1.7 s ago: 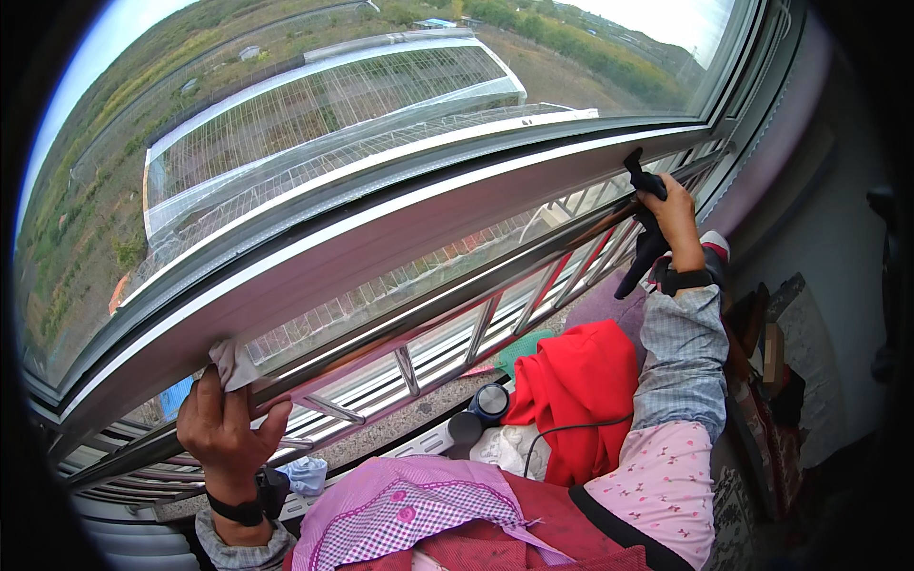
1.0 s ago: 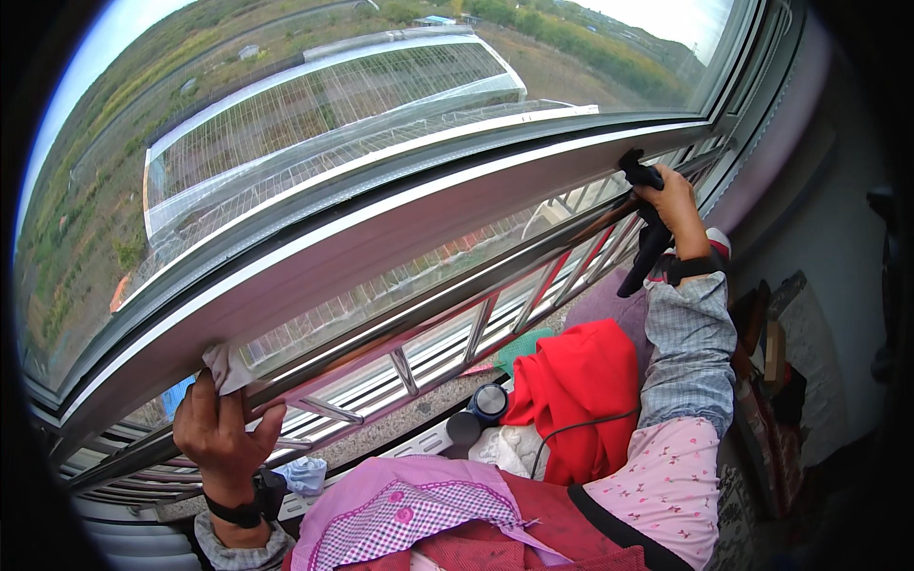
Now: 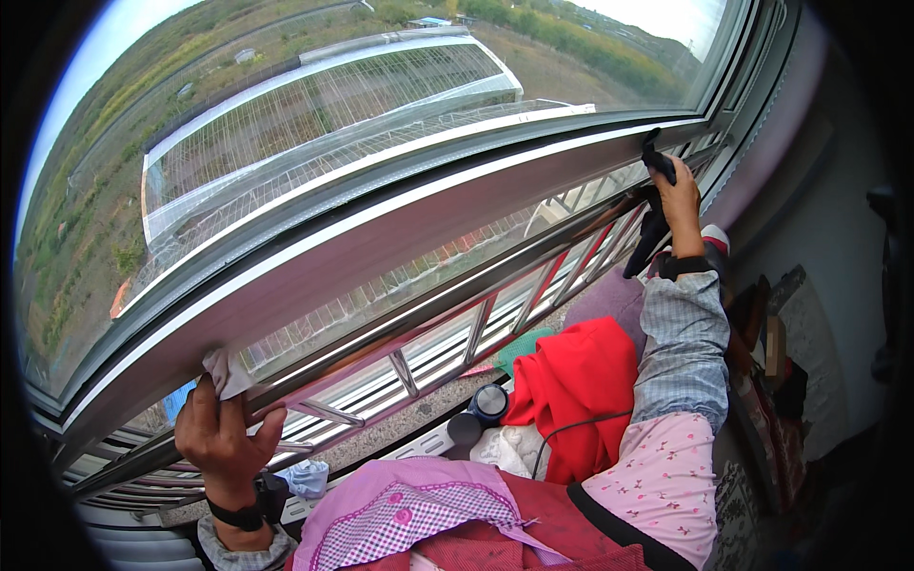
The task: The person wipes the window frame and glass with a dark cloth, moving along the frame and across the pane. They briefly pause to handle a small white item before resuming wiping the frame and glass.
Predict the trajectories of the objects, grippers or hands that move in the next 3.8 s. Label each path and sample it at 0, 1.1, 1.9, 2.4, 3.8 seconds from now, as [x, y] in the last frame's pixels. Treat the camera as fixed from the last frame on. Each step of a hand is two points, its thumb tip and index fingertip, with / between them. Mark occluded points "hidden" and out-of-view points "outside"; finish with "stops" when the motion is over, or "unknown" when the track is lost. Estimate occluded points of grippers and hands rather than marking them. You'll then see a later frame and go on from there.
right hand: [647, 168]/[656, 160] [672, 170]/[681, 168] [643, 182]/[650, 168] stops

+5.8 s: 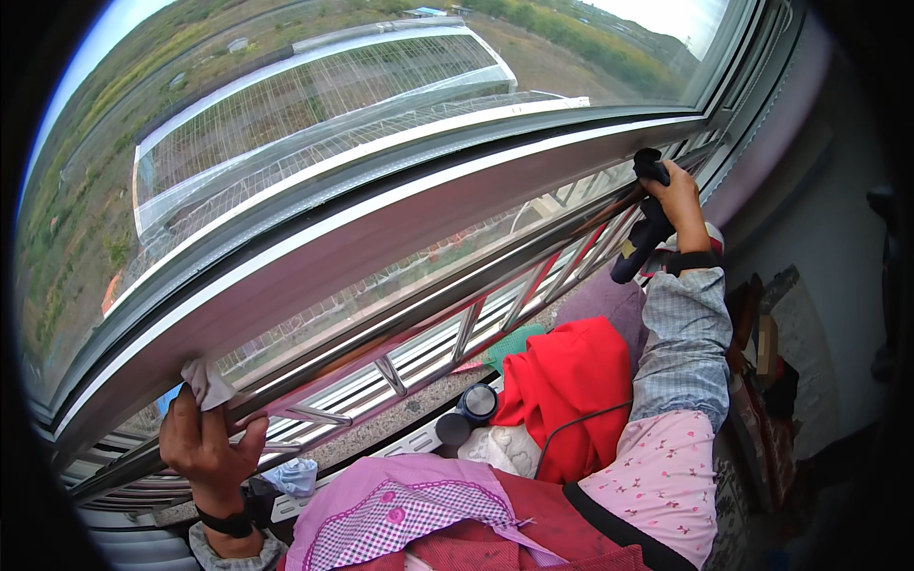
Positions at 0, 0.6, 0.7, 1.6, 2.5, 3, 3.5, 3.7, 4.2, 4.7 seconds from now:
dark cloth: [650, 211] [650, 211] [650, 211] [647, 208] [644, 212] [645, 213] [652, 201] [630, 200] [616, 217] [575, 204]
right hand: [642, 179]/[650, 166] [639, 180]/[647, 164] [642, 178]/[650, 162] [635, 180]/[639, 161] [632, 182]/[638, 166] [632, 183]/[638, 168] [659, 157]/[663, 155] [635, 174]/[640, 169] [631, 159]/[633, 161] [579, 194]/[587, 177]

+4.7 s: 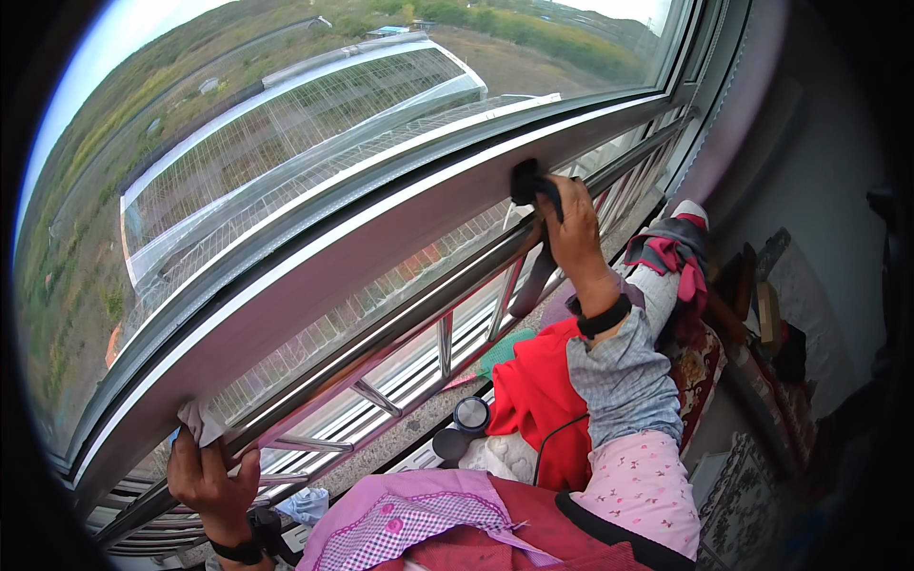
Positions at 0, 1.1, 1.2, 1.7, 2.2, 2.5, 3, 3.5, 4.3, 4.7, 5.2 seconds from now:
dark cloth: [537, 207] [637, 200] [628, 193] [624, 198] [629, 199] [628, 199] [630, 199] stops
crumpled white tissue: [201, 423] [225, 396] [223, 399] [221, 409] stops
left hand: [251, 448]/[207, 427] [271, 424]/[230, 407] [271, 428]/[229, 406] [264, 433]/[221, 405] [267, 436]/[225, 413] [267, 436]/[223, 410] stops
right hand: [540, 196]/[545, 178] [643, 160]/[654, 162] [627, 163]/[639, 161] [620, 168]/[633, 160] [623, 168]/[634, 159] [623, 167]/[635, 159] [625, 167]/[638, 159] [624, 163]/[632, 153] [623, 167]/[630, 158] stops

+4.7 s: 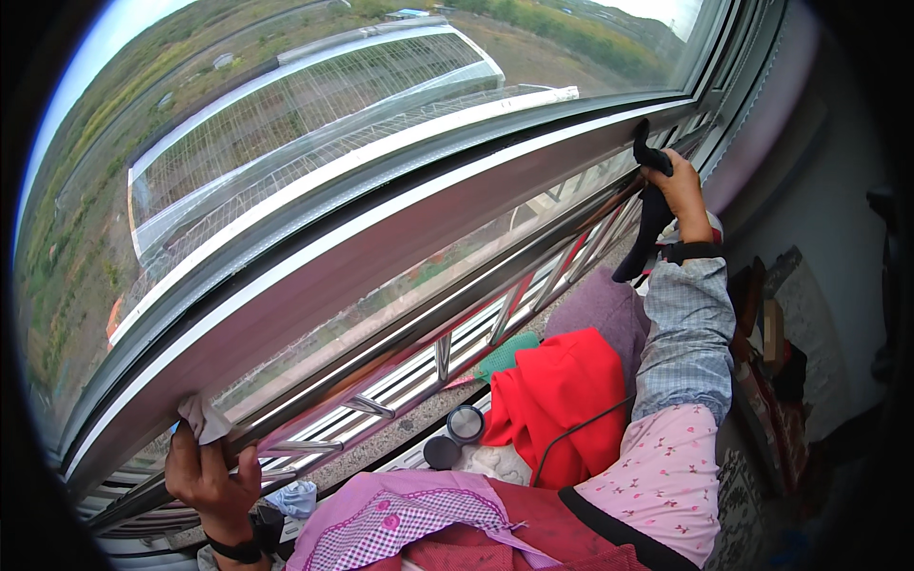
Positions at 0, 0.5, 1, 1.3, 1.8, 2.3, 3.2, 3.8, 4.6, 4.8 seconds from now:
right hand: [643, 169]/[651, 158] [643, 171]/[647, 162] [642, 172]/[648, 161] [640, 172]/[647, 160] [640, 171]/[643, 153] [642, 167]/[651, 150] [627, 178]/[634, 169] stops

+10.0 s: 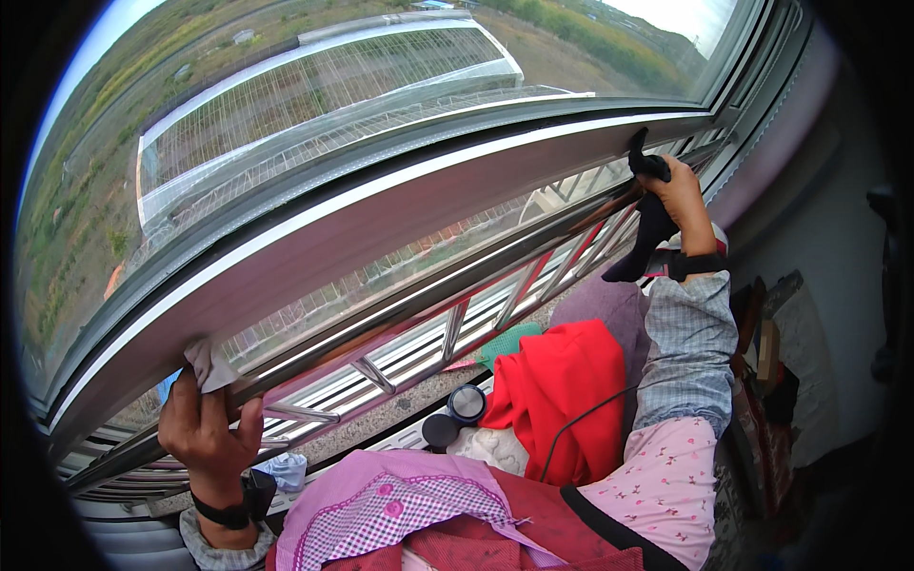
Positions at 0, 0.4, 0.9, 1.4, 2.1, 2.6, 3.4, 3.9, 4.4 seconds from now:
dark cloth: [651, 210] [652, 209] [657, 210] [595, 207] [605, 207] [662, 190] [622, 202] [597, 211] [338, 300]
crumpled white tissue: [210, 365] [211, 366] [209, 364] [208, 362] [202, 361] [190, 377] [198, 370] [226, 346] [240, 336]
left hand: [255, 397]/[211, 366] [258, 398]/[212, 364] [255, 398]/[213, 367] [253, 394]/[213, 368] [242, 393]/[207, 383] [234, 415]/[187, 368] [242, 402]/[200, 366] [265, 382]/[230, 378] [271, 380]/[243, 370]
right hand: [641, 176]/[648, 166] [640, 178]/[646, 165] [650, 165]/[657, 158] [571, 207]/[580, 189] [605, 188]/[609, 177] [678, 147]/[680, 153] [632, 161]/[634, 160] [606, 166]/[610, 164] [320, 289]/[339, 274]

